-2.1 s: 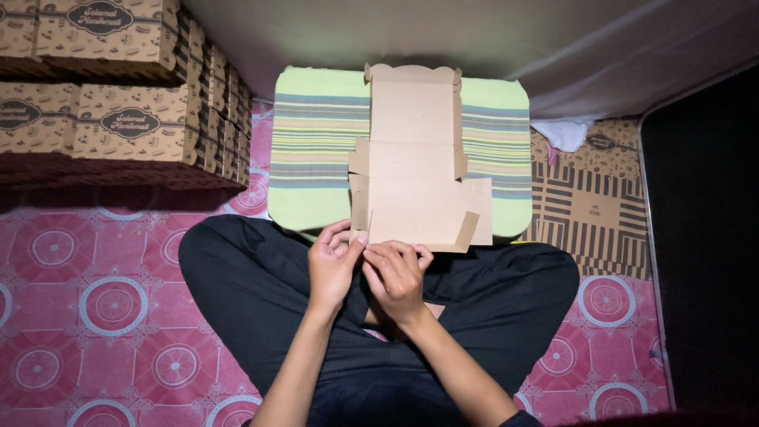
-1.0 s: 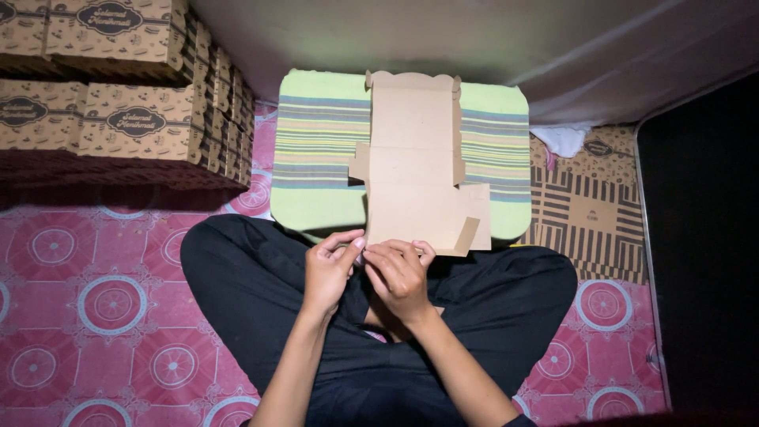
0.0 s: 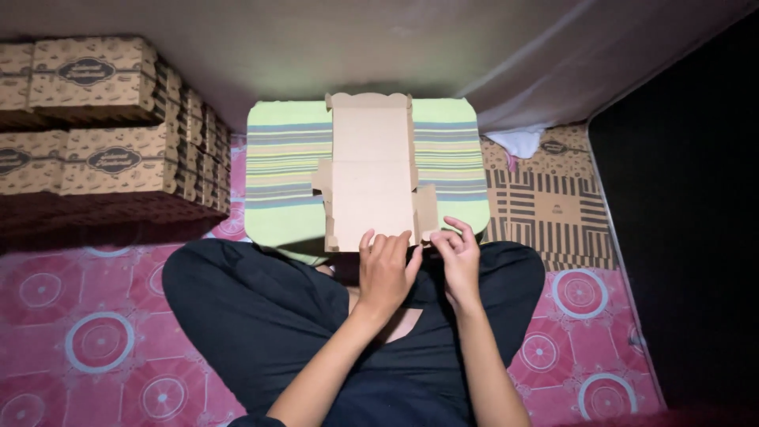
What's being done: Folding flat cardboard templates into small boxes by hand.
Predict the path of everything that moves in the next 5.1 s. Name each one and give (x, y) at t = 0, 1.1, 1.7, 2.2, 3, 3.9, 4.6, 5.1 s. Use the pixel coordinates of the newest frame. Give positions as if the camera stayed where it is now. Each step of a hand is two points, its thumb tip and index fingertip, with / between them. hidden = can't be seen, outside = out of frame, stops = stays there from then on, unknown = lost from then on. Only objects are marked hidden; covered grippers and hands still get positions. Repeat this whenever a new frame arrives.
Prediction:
left hand: (418, 248)/(409, 234) (404, 245)/(403, 230) (402, 245)/(404, 231) (402, 247)/(404, 233) (399, 246)/(402, 233) (398, 246)/(401, 233) (342, 204)/(305, 187) (345, 212)/(333, 166)
right hand: (432, 235)/(445, 218) (409, 233)/(419, 218) (406, 235)/(413, 231) (408, 234)/(412, 231) (405, 233)/(411, 230) (402, 238)/(399, 236) (406, 196)/(433, 176) (393, 193)/(404, 160)

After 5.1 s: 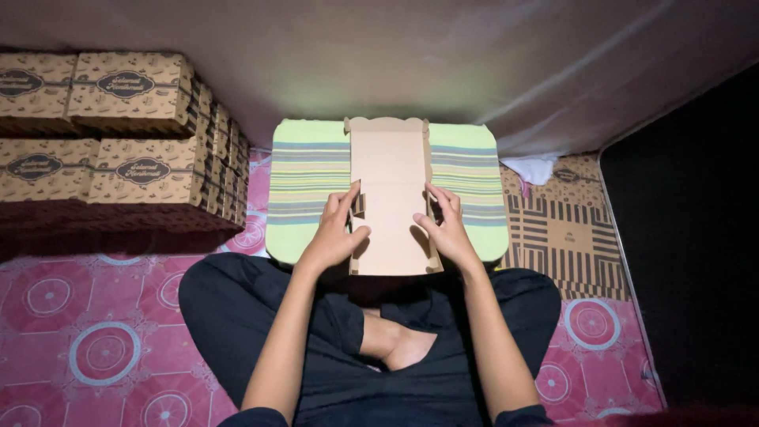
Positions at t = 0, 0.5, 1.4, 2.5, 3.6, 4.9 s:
brown cardboard folding box: (391, 198) (398, 204) (393, 216) (387, 212) (391, 214) (392, 216)
left hand: (367, 231)/(356, 185) (364, 225)/(366, 184) (424, 210)/(427, 209) (345, 235)/(348, 199) (348, 219)/(342, 201) (345, 220)/(340, 208)
right hand: (414, 215)/(425, 182) (429, 210)/(441, 192) (433, 214)/(433, 208) (356, 218)/(356, 214) (362, 218)/(359, 214) (346, 230)/(352, 219)

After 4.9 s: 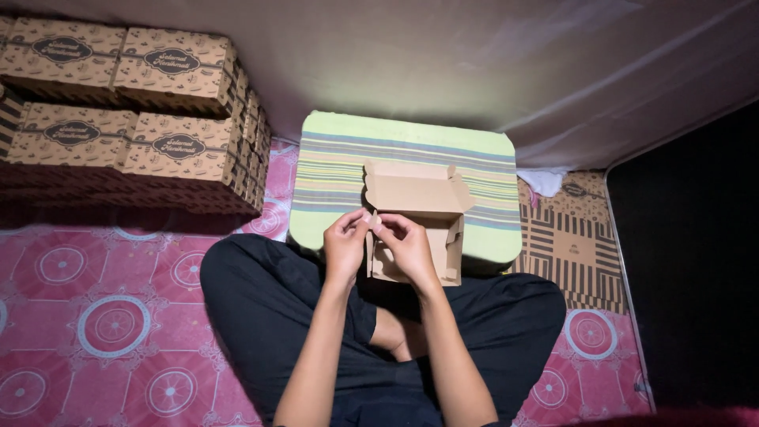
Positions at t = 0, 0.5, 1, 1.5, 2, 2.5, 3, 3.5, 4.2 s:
left hand: (368, 220)/(364, 208) (380, 222)/(376, 216) (427, 219)/(412, 212) (452, 226)/(451, 223) (456, 233)/(458, 225) (456, 237)/(461, 228) (464, 240)/(467, 230) (460, 237)/(462, 223) (399, 219)/(411, 208)
right hand: (371, 229)/(376, 219) (393, 227)/(384, 224) (457, 238)/(465, 229) (461, 230)/(458, 228) (461, 226)/(457, 226) (461, 225)/(458, 226) (460, 222)/(455, 221) (465, 223)/(462, 219) (459, 228)/(460, 218)

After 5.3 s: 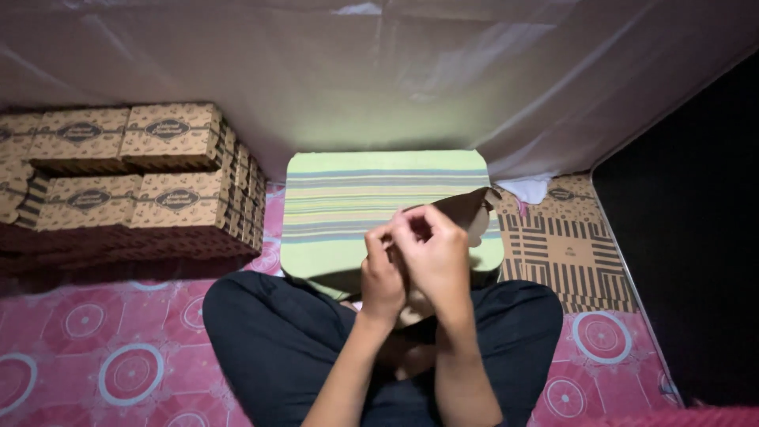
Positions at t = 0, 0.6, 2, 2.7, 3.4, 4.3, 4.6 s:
brown cardboard folding box: (432, 254) (423, 267) (425, 272) (425, 269) (438, 272) (403, 277) (411, 273)
left hand: (399, 243)/(395, 230) (389, 236)/(396, 237) (400, 242)/(404, 237) (408, 249)/(407, 239) (381, 239)/(381, 224) (336, 232)/(329, 221) (363, 236)/(359, 228)
right hand: (394, 221)/(396, 222) (408, 247)/(405, 238) (413, 251)/(411, 244) (410, 250)/(412, 242) (390, 253)/(384, 238) (467, 241)/(466, 236) (460, 244)/(461, 244)

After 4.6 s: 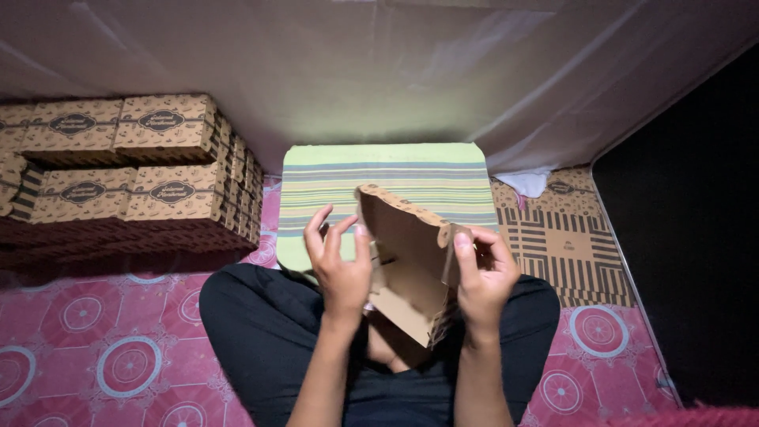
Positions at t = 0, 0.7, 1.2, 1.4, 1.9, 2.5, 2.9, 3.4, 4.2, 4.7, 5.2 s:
brown cardboard folding box: (409, 263) (404, 255) (398, 259) (398, 258) (398, 259) (403, 257) (401, 259) (400, 260) (386, 262) (384, 263) (389, 255)
left hand: (360, 226)/(357, 218) (428, 246)/(427, 236) (422, 245)/(427, 236) (425, 246)/(426, 237) (428, 247)/(426, 240) (419, 243)/(414, 234) (422, 243)/(417, 233) (419, 246)/(421, 237) (416, 245)/(416, 241) (419, 244)/(418, 240) (417, 252)/(432, 233)
right hand: (459, 235)/(460, 234) (433, 240)/(436, 240) (435, 238)/(437, 238) (437, 236)/(438, 236) (433, 242)/(427, 237) (426, 246)/(427, 237) (428, 244)/(430, 239) (424, 246)/(427, 240) (424, 247)/(420, 241) (423, 246)/(420, 240) (423, 244)/(432, 234)

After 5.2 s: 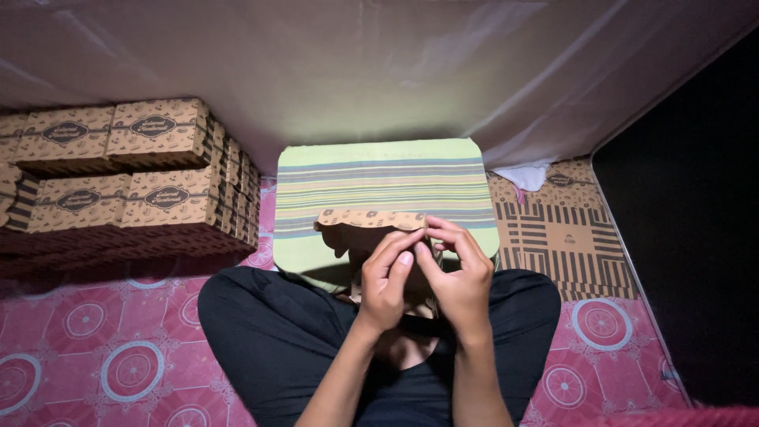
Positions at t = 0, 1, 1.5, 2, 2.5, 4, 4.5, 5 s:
brown cardboard folding box: (382, 255) (383, 202) (378, 215) (383, 216) (381, 216) (380, 221) (353, 223) (91, 210)
left hand: (410, 251)/(426, 232) (333, 177)/(337, 153) (343, 240)/(350, 219) (348, 251)/(354, 231) (345, 250)/(349, 231) (345, 243)/(327, 232) (359, 261)/(348, 259) (105, 241)/(97, 249)
right hand: (417, 242)/(425, 233) (440, 168)/(443, 150) (426, 236)/(416, 218) (427, 245)/(422, 231) (425, 245)/(423, 231) (413, 244)/(422, 232) (401, 254)/(408, 241) (487, 233)/(485, 229)

